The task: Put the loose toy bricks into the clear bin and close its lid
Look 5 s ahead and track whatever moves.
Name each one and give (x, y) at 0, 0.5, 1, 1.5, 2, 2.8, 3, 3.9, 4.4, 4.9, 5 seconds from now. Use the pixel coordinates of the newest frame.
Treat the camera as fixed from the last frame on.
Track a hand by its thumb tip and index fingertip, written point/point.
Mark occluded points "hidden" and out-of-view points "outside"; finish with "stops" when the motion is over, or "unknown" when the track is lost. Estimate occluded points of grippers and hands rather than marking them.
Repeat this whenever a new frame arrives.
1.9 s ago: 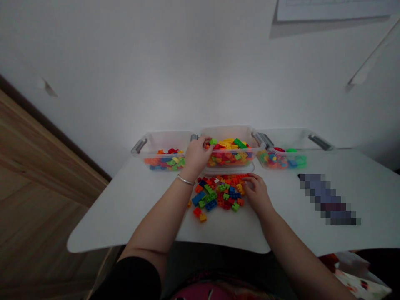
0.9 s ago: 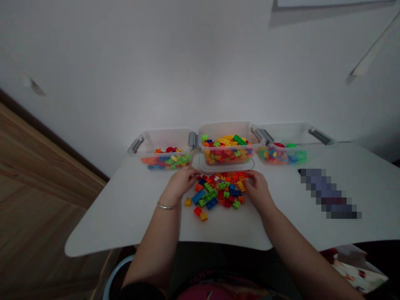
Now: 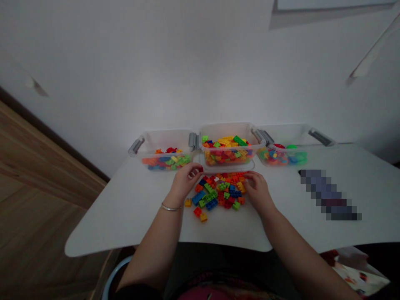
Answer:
small red brick: (196, 172) (199, 150) hidden hidden hidden hidden hidden hidden hidden hidden hidden
long orange brick: (240, 175) (240, 175) (240, 175) (242, 177) (244, 177) (258, 151) (245, 133) hidden hidden hidden hidden
left hand: (201, 172)/(202, 168) (202, 152)/(198, 148) (210, 142)/(209, 140) (195, 159)/(200, 157) (194, 170)/(200, 168) (202, 173)/(206, 173) stops
right hand: (245, 181)/(243, 176) (245, 181)/(243, 177) (245, 181)/(243, 177) (250, 182)/(244, 175) (252, 182)/(247, 176) (260, 158)/(263, 155) (246, 139)/(251, 137) (223, 131)/(221, 129) (243, 172)/(240, 169) (245, 181)/(241, 178) (246, 179)/(242, 177)

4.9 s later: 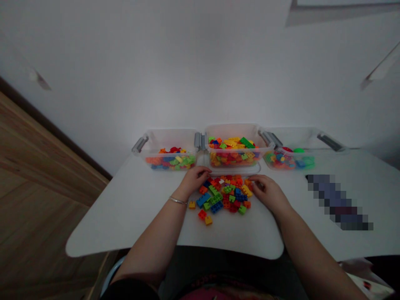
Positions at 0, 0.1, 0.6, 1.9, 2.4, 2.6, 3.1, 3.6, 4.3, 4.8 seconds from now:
small yellow-orange brick: (248, 182) (248, 182) (248, 182) (248, 182) (248, 182) (248, 182) (247, 179) (248, 178) (258, 139) hidden
right hand: (252, 184)/(247, 181) (253, 183)/(248, 180) (253, 184)/(254, 181) (252, 144)/(250, 143) (256, 173)/(255, 171) (250, 179)/(248, 176) (247, 181)/(247, 178) (248, 181)/(247, 176) (259, 144)/(259, 136) (256, 139)/(254, 136)

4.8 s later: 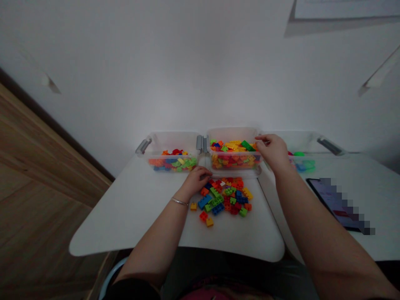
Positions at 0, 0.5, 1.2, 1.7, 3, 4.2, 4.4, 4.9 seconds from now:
small orange square brick: hidden (241, 181) (242, 181) (246, 180) (254, 151) hidden hidden hidden
long yellow brick: (248, 194) (248, 194) (248, 194) (248, 194) (248, 194) (248, 194) (247, 192) (251, 184)
right hand: (257, 142)/(255, 139) (256, 152)/(251, 150) (248, 183)/(242, 178) (249, 183)/(249, 181) (254, 157)/(255, 149) (249, 173)/(248, 170) (246, 189)/(244, 183) (250, 187)/(249, 181)

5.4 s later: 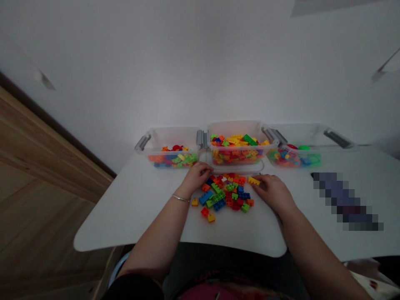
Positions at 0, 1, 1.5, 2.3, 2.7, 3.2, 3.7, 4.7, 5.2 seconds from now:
long yellow brick: (254, 181) (241, 136) (240, 138) (240, 138) (240, 138) (240, 138) hidden hidden hidden
small red-orange brick: (242, 180) (242, 180) (242, 180) (243, 179) (246, 180) (253, 170) (246, 135) hidden hidden
right hand: (253, 184)/(252, 180) (243, 139)/(245, 137) (255, 138)/(253, 133) (246, 180)/(242, 177) (246, 181)/(242, 175) (251, 174)/(250, 168) (246, 139)/(246, 128) (230, 183)/(226, 179) (233, 190)/(227, 184)

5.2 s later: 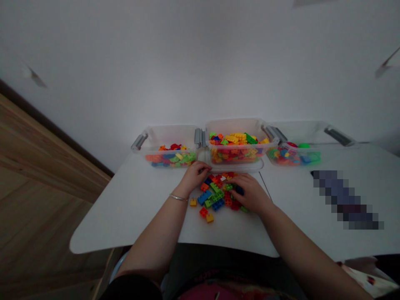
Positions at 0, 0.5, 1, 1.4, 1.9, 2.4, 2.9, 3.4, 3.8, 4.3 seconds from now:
small lime green brick: (229, 187) (233, 180) (261, 131) (245, 121) hidden hidden hidden hidden hidden hidden
right hand: (232, 190)/(225, 184) (235, 182)/(233, 177) (260, 136)/(261, 127) (244, 124)/(245, 120) (244, 123)/(241, 119) (224, 190)/(218, 186) (222, 192)/(216, 189) (226, 188)/(218, 185) (225, 188)/(216, 184) (225, 188)/(223, 187)

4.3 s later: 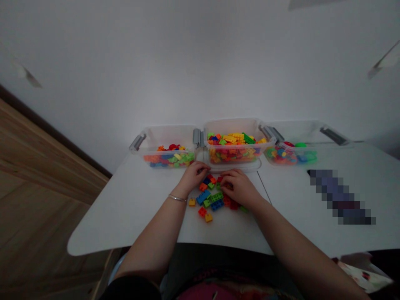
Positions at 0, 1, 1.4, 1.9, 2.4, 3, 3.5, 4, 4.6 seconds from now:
lime green square brick: (223, 187) (242, 131) (232, 132) hidden hidden hidden hidden hidden hidden
small dark red brick: hidden hidden hidden hidden hidden (207, 176) (205, 174) (214, 139) hidden
left hand: (206, 170)/(210, 170) (206, 170)/(210, 171) (205, 170)/(209, 170) (206, 171)/(210, 171) (204, 175)/(213, 176) (207, 178)/(212, 176) (204, 177)/(207, 173) (214, 144)/(215, 134) (213, 136)/(213, 127)
right hand: (224, 188)/(221, 187) (243, 135)/(242, 134) (236, 131)/(235, 126) (243, 154)/(239, 151) (245, 175)/(239, 173) (247, 171)/(243, 170) stops

